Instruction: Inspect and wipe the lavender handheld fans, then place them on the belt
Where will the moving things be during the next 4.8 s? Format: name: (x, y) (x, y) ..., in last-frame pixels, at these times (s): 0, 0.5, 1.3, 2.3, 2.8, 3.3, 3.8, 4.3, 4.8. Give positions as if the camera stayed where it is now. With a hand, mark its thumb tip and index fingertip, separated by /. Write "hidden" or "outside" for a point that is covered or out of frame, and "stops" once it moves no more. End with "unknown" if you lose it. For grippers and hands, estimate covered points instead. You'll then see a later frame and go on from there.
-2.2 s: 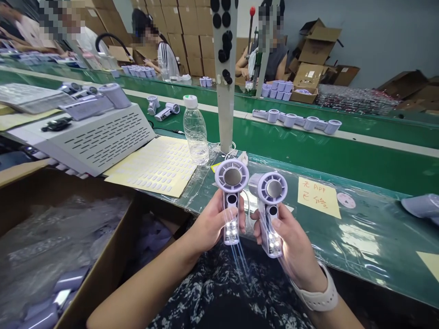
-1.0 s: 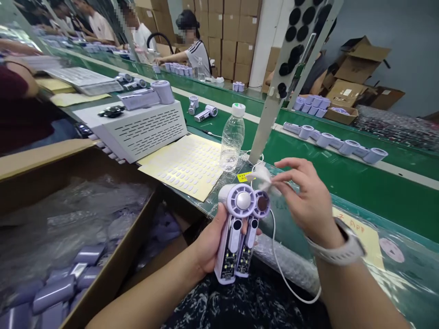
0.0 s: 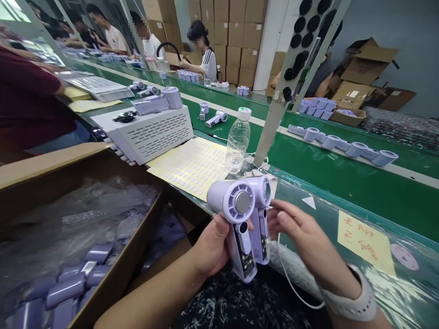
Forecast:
lavender handheld fan: (237, 224) (284, 234) (296, 239) (287, 241) outside (318, 253) (300, 280) (283, 275) (288, 261)
lavender handheld fan: (259, 215) (318, 248) (333, 253) (319, 247) (374, 272) outside (349, 300) (349, 312) (337, 289)
left hand: (221, 215)/(251, 230) (270, 228)/(288, 213) (288, 223)/(294, 221) (290, 232)/(281, 209) (281, 306)/(274, 255) (288, 253)/(249, 159) (295, 267)/(298, 269) (284, 218)/(278, 211) (277, 214)/(270, 201)
right hand: (275, 206)/(266, 202) (332, 257)/(310, 230) (347, 241)/(322, 238) (332, 233)/(312, 222) unknown

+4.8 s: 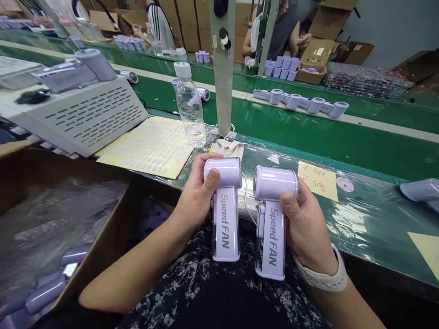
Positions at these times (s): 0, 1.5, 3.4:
lavender handheld fan: (224, 203) (414, 193) hidden
lavender handheld fan: (273, 216) (265, 187) (244, 178)
left hand: (216, 167)/(221, 161) (238, 223)/(265, 212) (228, 229)/(253, 201)
right hand: (279, 192)/(274, 178) (272, 190)/(263, 177) (313, 173)/(315, 172)

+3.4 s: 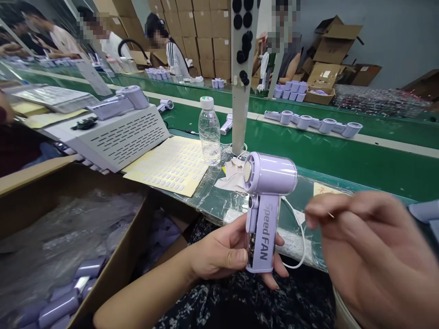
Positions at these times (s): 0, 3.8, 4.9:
lavender handheld fan: hidden (103, 170) (204, 184)
lavender handheld fan: hidden (268, 203) (225, 175)
white charging cable: (302, 247) (302, 247) (252, 257)
left hand: (253, 261)/(274, 230) (120, 163)/(123, 157) (182, 179)/(220, 182)
right hand: (337, 207)/(339, 206) (265, 211)/(256, 198) (253, 215)/(254, 222)

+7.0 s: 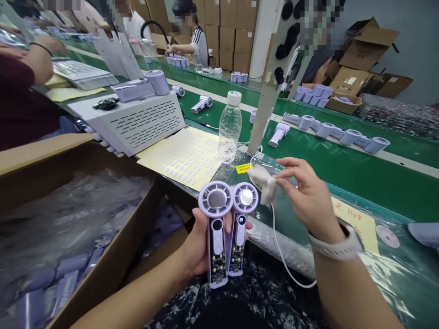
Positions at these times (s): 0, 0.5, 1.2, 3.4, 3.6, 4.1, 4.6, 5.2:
lavender handheld fan: (217, 228) (221, 233) (212, 244) (259, 201) (268, 213) (260, 202) (266, 204) (267, 208)
lavender handheld fan: (241, 224) (242, 239) (234, 248) hidden (330, 233) (316, 229) (315, 230) (314, 226)
white wiping cloth: (263, 182) (252, 209) (221, 214) (251, 193) stops
left hand: (194, 211)/(229, 237) (202, 215)/(234, 244) (208, 212)/(228, 244) (263, 211)/(271, 209) (283, 245)/(279, 208) (275, 231)/(269, 206) (279, 231)/(273, 209) (279, 226)/(274, 211)
right hand: (273, 178)/(269, 184) (251, 189)/(241, 195) (211, 209)/(208, 204) unknown

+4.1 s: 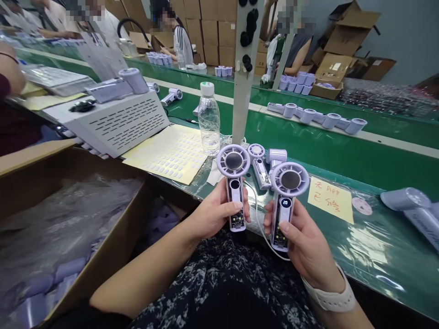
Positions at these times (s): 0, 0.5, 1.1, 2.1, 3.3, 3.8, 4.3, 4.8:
lavender handheld fan: (235, 183) (241, 185) (243, 189) (249, 203) (259, 204) (247, 242) (209, 184) (240, 214)
lavender handheld fan: (285, 201) (286, 203) (286, 201) (290, 215) (289, 213) (303, 257) (299, 250) (296, 244)
left hand: (247, 206)/(245, 186) (251, 206)/(249, 190) (252, 202)/(251, 192) (246, 205)/(248, 186) (259, 203)/(252, 192) (254, 221)/(249, 224) (197, 159)/(203, 140) (254, 208)/(243, 168)
right hand: (279, 215)/(275, 198) (288, 215)/(276, 202) (281, 206)/(272, 202) (298, 206)/(279, 203) (297, 198)/(287, 187) (291, 262)/(307, 222) unknown

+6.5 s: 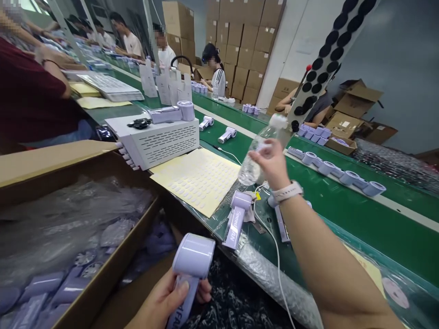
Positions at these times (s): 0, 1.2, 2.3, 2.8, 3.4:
lavender handheld fan: (189, 274) (210, 256) (252, 249) (272, 260) (265, 260)
white wiping cloth: (250, 210) (250, 210) (276, 218) (298, 232) (289, 228)
clear plastic water bottle: (261, 152) (271, 177) (250, 161) stops
left hand: (195, 277)/(206, 279) (208, 252)/(220, 250) (258, 252)/(261, 244) (291, 280)/(280, 250) (283, 275)/(270, 247)
right hand: (249, 151)/(263, 138) (273, 188)/(277, 174) (284, 217)/(285, 225) (287, 224)/(281, 221) (283, 227)/(270, 214)

